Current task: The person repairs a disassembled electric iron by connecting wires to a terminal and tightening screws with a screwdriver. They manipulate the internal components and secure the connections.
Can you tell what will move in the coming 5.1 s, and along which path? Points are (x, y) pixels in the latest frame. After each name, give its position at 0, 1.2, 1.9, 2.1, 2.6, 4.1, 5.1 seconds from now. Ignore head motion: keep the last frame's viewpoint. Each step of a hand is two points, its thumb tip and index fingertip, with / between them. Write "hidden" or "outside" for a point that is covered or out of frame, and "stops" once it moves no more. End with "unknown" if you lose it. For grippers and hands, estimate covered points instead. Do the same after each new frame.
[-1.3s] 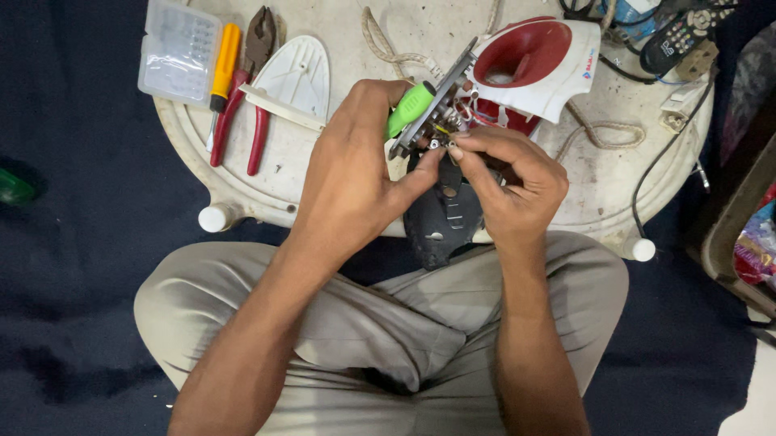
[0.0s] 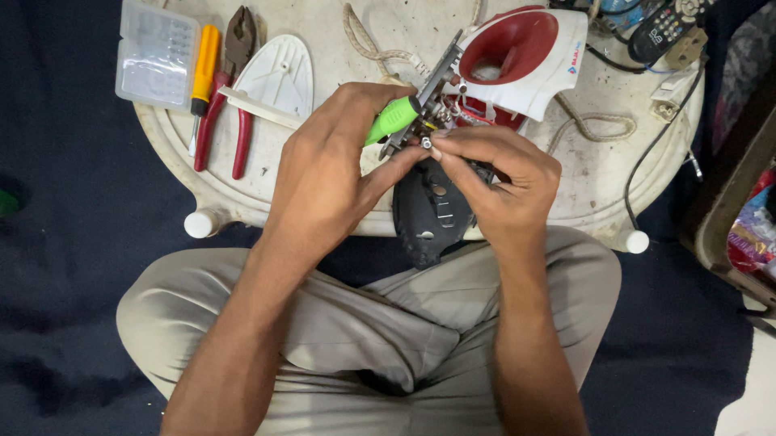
green-handled screwdriver: (390, 120) (350, 97) (321, 99) (361, 120) (363, 117) (444, 148) (442, 144)
left hand: (419, 151)/(404, 91) (388, 99)/(399, 90) (333, 114)/(317, 107) (340, 126)/(339, 127) (342, 121)/(340, 117) (416, 140)/(433, 107) (423, 125)/(431, 101)
right hand: (440, 152)/(446, 136) (436, 144)/(444, 127) (440, 145)/(448, 125) (443, 148)/(450, 128) (447, 149)/(454, 129) (449, 151)/(454, 124) (450, 140)/(456, 123)

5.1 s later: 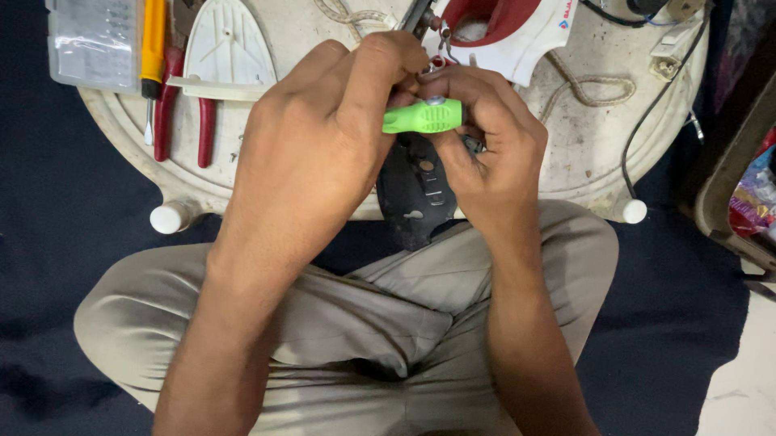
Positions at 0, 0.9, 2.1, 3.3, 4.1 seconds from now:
green-handled screwdriver: (418, 117) (413, 112) (423, 96) (423, 74) (429, 90)
left hand: (396, 95)/(402, 66) (395, 91)/(394, 65) (394, 85)/(397, 1) (398, 99)/(388, 29) (389, 108)/(404, 35)

